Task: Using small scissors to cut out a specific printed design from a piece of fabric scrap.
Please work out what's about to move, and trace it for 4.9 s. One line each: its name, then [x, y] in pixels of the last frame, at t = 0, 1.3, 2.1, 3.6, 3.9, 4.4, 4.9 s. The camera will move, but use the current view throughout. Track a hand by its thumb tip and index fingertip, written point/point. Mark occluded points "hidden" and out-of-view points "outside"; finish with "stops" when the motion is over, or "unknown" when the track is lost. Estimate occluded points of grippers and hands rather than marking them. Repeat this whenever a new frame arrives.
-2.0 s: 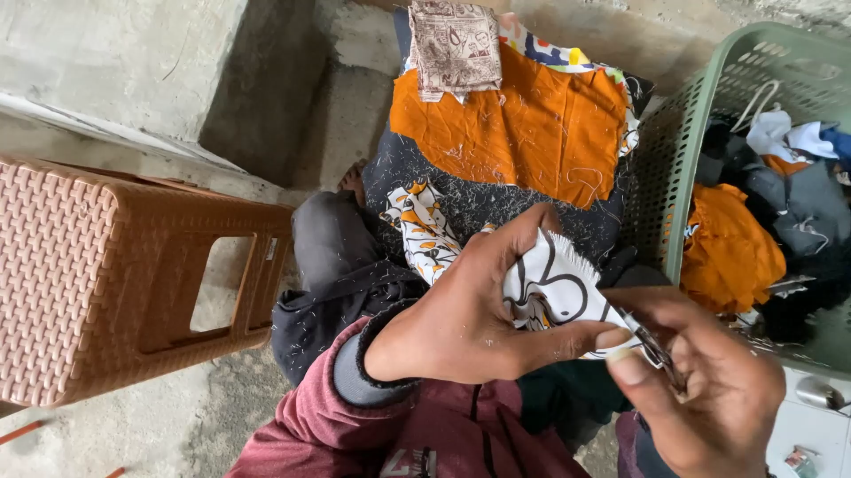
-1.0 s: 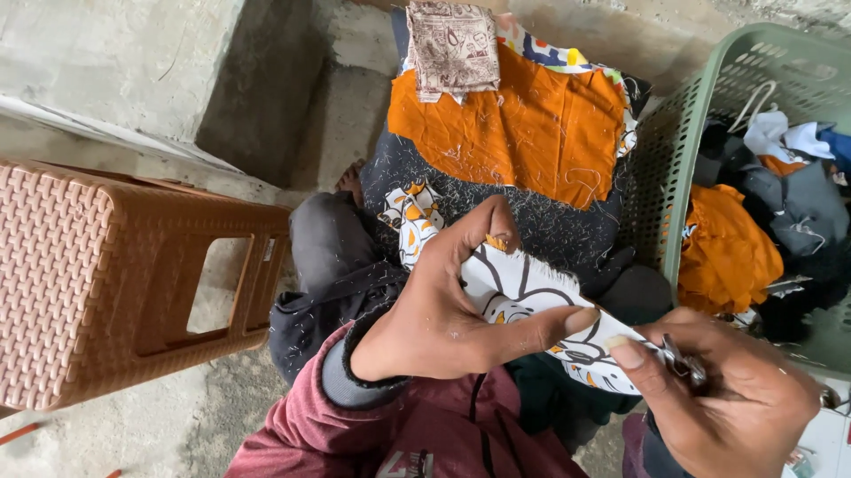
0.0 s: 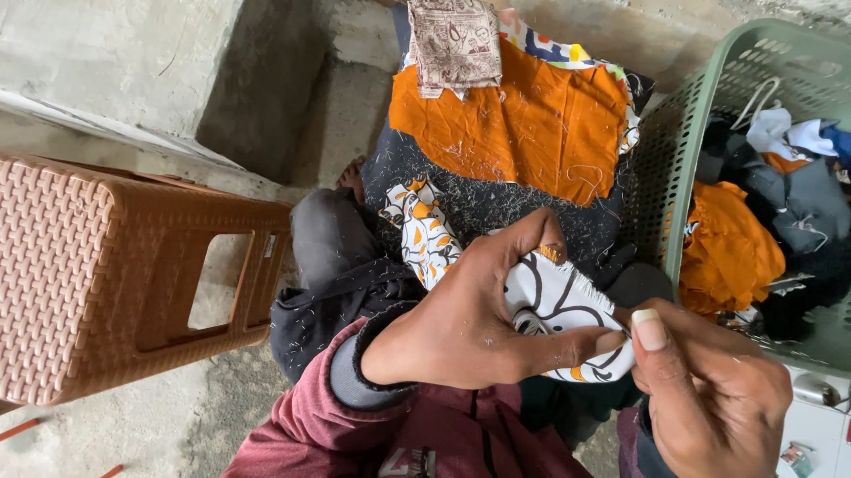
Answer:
white duck-print fabric strip: [556, 299] [558, 299] [554, 299] [557, 301] [557, 300] [547, 293] [541, 288]
small metal scissors: hidden hidden hidden hidden hidden [636, 329] [693, 351]
left hand: [609, 337]/[546, 284] [611, 338]/[544, 281] [609, 340]/[548, 282] [613, 347]/[556, 280] [610, 344]/[556, 281] [607, 332]/[550, 279] [582, 314]/[528, 280]
right hand: [638, 318]/[674, 395] [642, 312]/[663, 397] [633, 311]/[668, 403] [638, 313]/[662, 402] [633, 311]/[667, 399] [663, 319]/[638, 359] [645, 335]/[648, 360]

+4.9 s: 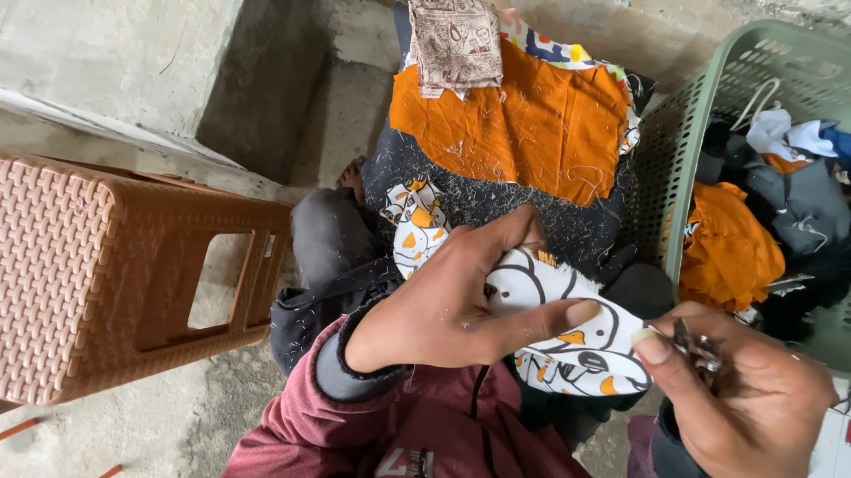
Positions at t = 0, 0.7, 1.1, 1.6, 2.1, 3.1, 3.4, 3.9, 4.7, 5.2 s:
white duck-print fabric strip: [543, 288] [540, 283] [549, 289] [555, 294] [553, 297] [553, 298] [554, 298] [557, 302] [567, 301] [570, 302]
small metal scissors: [694, 351] [709, 347] [708, 360] [648, 341] [644, 341] hidden hidden hidden hidden hidden
left hand: [584, 314]/[530, 280] [577, 309]/[538, 286] [614, 326]/[540, 276] [617, 346]/[532, 278] [614, 345]/[533, 281] [613, 344]/[536, 280] [615, 344]/[538, 279] [619, 346]/[545, 283] [630, 350]/[555, 283] [629, 353]/[555, 283]
right hand: [646, 335]/[648, 360] [660, 328]/[662, 344] [649, 333]/[660, 358] [669, 330]/[622, 292] [659, 335]/[613, 328] [659, 325]/[644, 359] [654, 327]/[625, 349] [660, 325]/[627, 352] [666, 326]/[625, 352] [659, 331]/[622, 344]

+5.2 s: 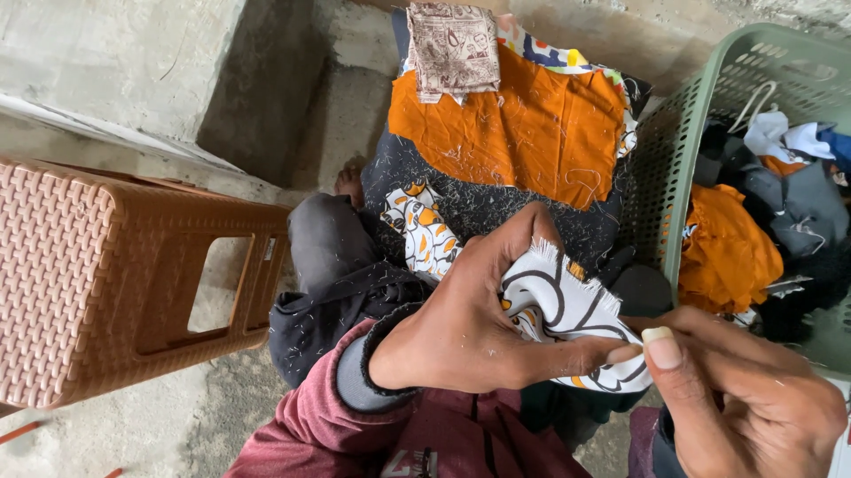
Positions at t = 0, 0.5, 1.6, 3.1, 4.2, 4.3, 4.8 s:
left hand: [619, 350]/[547, 282] [615, 351]/[548, 286] [620, 359]/[550, 286] [626, 361]/[566, 291] [618, 364]/[570, 295] [623, 362]/[570, 292] [630, 368]/[575, 293]
right hand: [652, 330]/[617, 344] [645, 326]/[610, 343] [663, 333]/[642, 392] [648, 324]/[623, 361] [648, 328]/[629, 378] [661, 326]/[668, 407] [657, 331]/[634, 389]

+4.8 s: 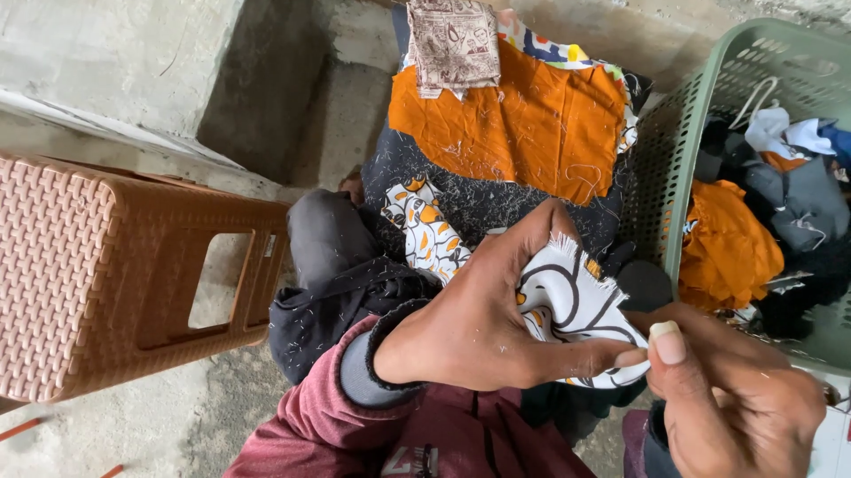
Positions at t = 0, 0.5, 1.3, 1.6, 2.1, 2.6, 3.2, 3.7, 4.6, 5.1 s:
right hand: [656, 321]/[634, 381] [669, 329]/[640, 372] [664, 323]/[637, 369] [663, 327]/[634, 376] [655, 320]/[649, 390] [654, 319]/[663, 404] [659, 322]/[647, 391] [672, 325]/[665, 405] [651, 321]/[630, 379] [656, 321]/[652, 403]

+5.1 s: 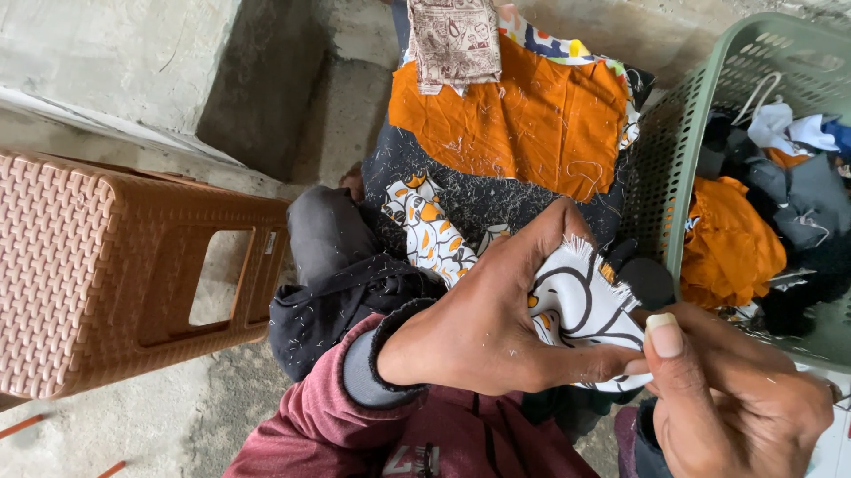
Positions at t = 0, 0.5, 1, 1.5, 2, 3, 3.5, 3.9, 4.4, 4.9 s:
white duck-print fabric strip: [581, 299] [584, 301] [589, 304] [566, 286] [544, 282] [556, 282] [564, 293] [570, 299] stops
small metal scissors: hidden hidden hidden [674, 353] [705, 351] [720, 339] [677, 340] [647, 340] stops
left hand: [631, 359]/[587, 279] [634, 362]/[589, 281] [641, 363]/[598, 282] [637, 340]/[571, 271] [576, 303]/[520, 267] [603, 312]/[526, 270] [624, 336]/[550, 276] [631, 346]/[572, 280] stops
right hand: [659, 318]/[654, 400] [663, 322]/[635, 375] [665, 318]/[641, 376] [614, 350]/[628, 317] [642, 332]/[655, 346] [663, 315]/[666, 337] [710, 325]/[642, 306] [671, 326]/[638, 356] [662, 322]/[641, 374] [661, 328]/[640, 379]

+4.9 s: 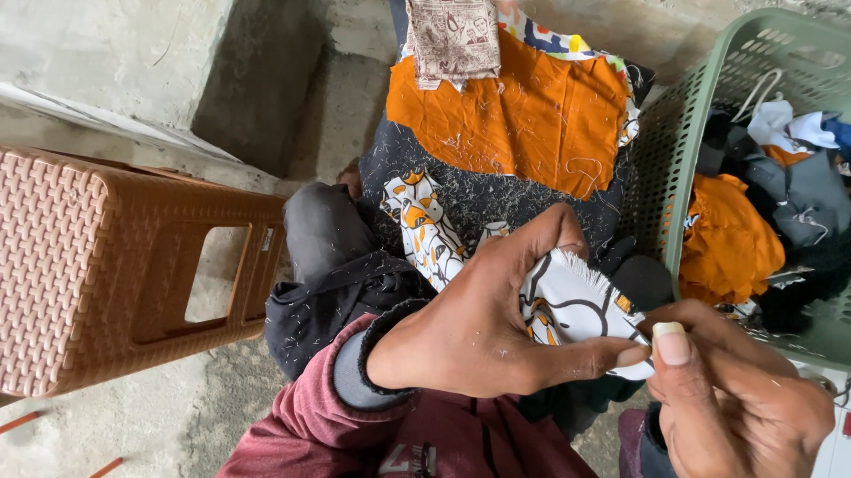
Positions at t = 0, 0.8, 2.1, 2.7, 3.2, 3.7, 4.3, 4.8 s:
white duck-print fabric strip: [572, 300] [574, 301] [577, 303] [564, 295] [554, 291] [550, 293] [551, 302] [561, 319]
small metal scissors: [644, 336] [642, 335] [642, 334] [652, 334] [693, 362] [703, 363] [692, 368] [649, 357]
left hand: [629, 349]/[571, 279] [634, 351]/[577, 282] [636, 357]/[588, 292] [631, 341]/[555, 274] [614, 327]/[535, 257] [603, 329]/[526, 270] [608, 347]/[518, 286] [625, 360]/[547, 308]
right hand: [661, 329]/[640, 380] [658, 324]/[623, 365] [660, 323]/[635, 365] [681, 329]/[642, 315] [637, 345]/[663, 378] [646, 350]/[656, 376] [644, 357]/[637, 359] [671, 339]/[627, 354]

